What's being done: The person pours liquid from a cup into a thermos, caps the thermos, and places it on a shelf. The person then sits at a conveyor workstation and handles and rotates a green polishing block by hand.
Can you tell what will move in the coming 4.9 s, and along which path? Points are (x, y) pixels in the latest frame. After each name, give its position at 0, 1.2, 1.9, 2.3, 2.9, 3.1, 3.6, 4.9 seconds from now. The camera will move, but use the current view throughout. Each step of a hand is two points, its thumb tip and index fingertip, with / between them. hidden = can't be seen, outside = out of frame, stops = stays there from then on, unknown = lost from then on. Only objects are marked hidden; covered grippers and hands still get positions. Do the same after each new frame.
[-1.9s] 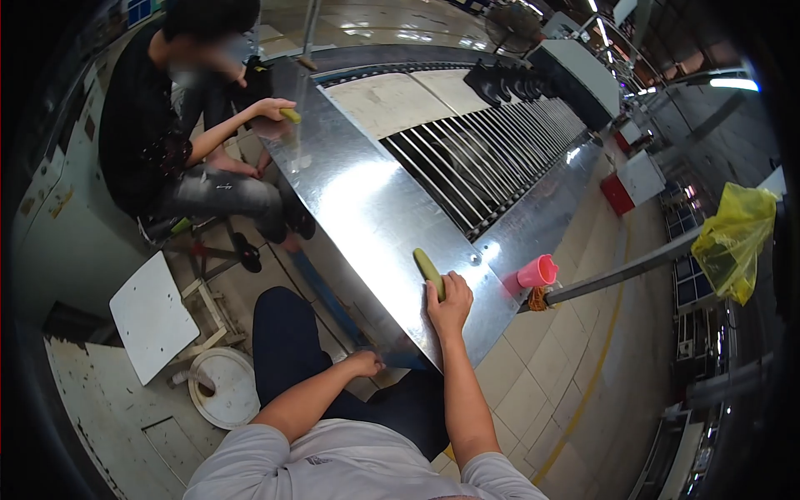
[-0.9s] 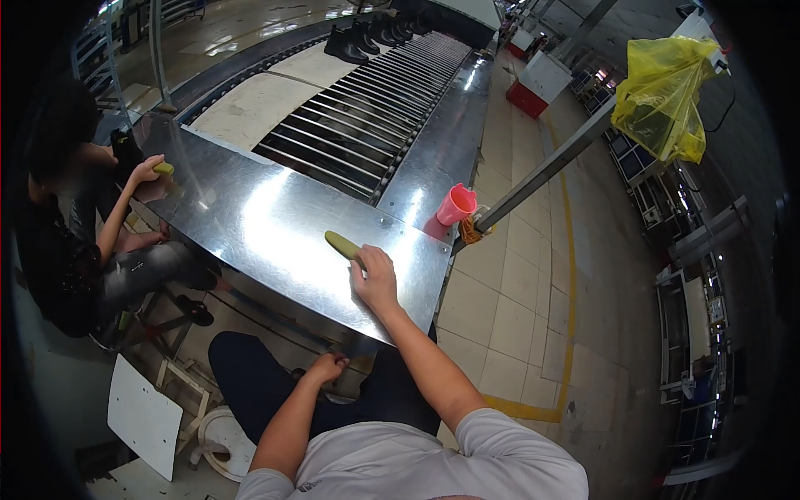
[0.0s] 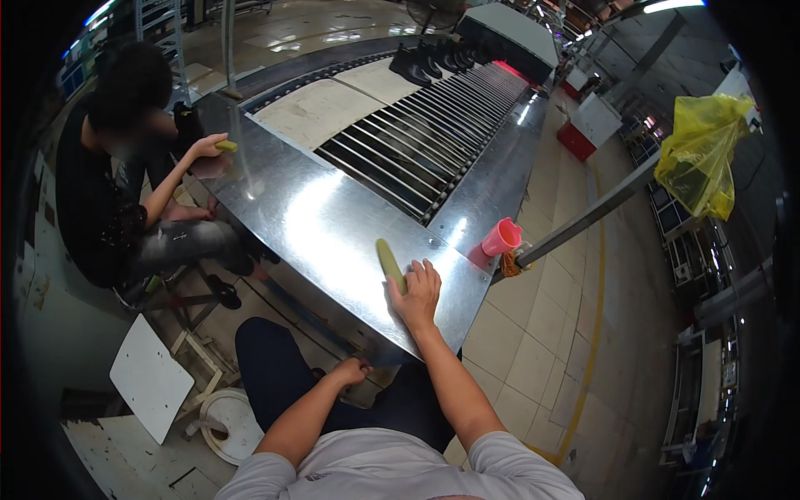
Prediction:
left hand: (370, 370)/(368, 366) (374, 369)/(372, 367) (372, 370)/(372, 367) (372, 371)/(371, 367) (372, 370)/(371, 367) (371, 370)/(368, 369) (327, 321)/(334, 318) unknown
right hand: (391, 280)/(406, 273) (394, 279)/(399, 272) (415, 277)/(420, 260) (379, 285)/(390, 258) (396, 277)/(405, 260) stops

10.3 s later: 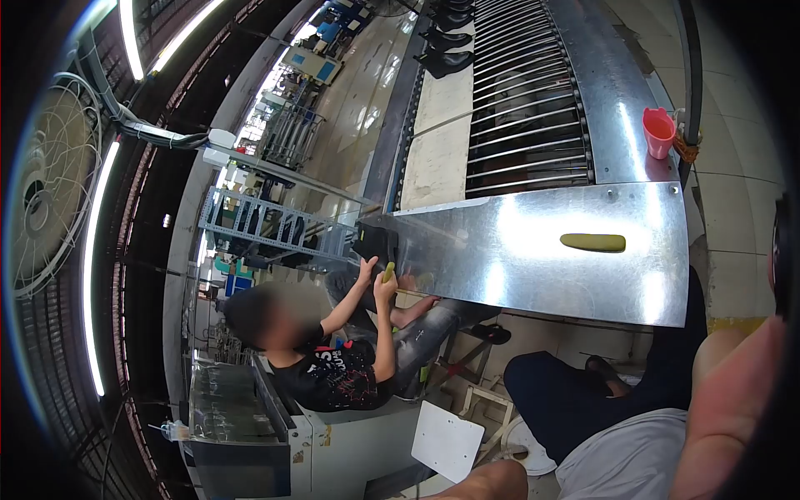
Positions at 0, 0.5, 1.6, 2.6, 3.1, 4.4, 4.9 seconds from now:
left hand: outside outside outside (608, 469)/(633, 408) (549, 373)/(540, 363) (540, 366)/(536, 359) (542, 365)/(537, 358)
right hand: (453, 466)/(404, 424) (439, 454)/(394, 408) (450, 440)/(404, 387) outside/(354, 480) unknown

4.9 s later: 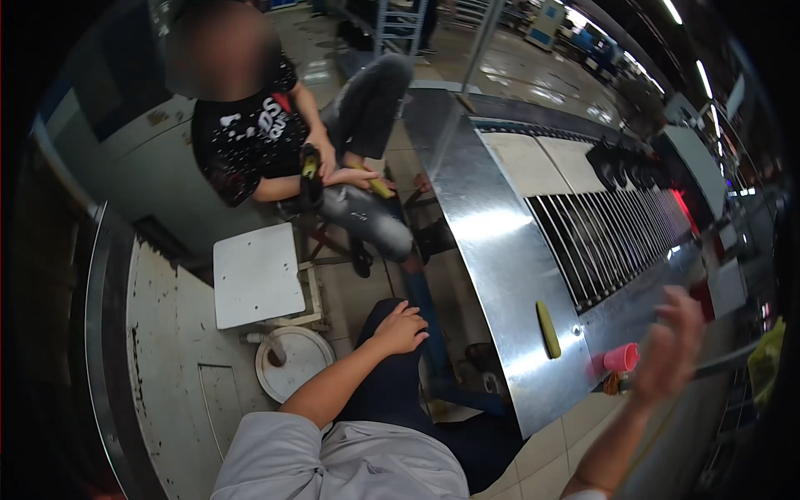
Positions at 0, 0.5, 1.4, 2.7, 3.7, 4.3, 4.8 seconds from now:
green polishing block: (548, 329) (545, 325) (555, 329) (555, 336) (561, 342) (535, 377) (537, 376)
left hand: (426, 337)/(424, 327) (417, 302)/(402, 300) (442, 308)/(428, 308) (434, 309)/(423, 304) (436, 310)/(426, 304) (438, 403)/(437, 389) (456, 397)/(457, 385)
right hand: (657, 338)/(673, 302) (542, 334)/(554, 326) (548, 340)/(559, 335) (553, 343)/(560, 329) (553, 337)/(566, 328) (523, 375)/(540, 362) (523, 375)/(541, 362)

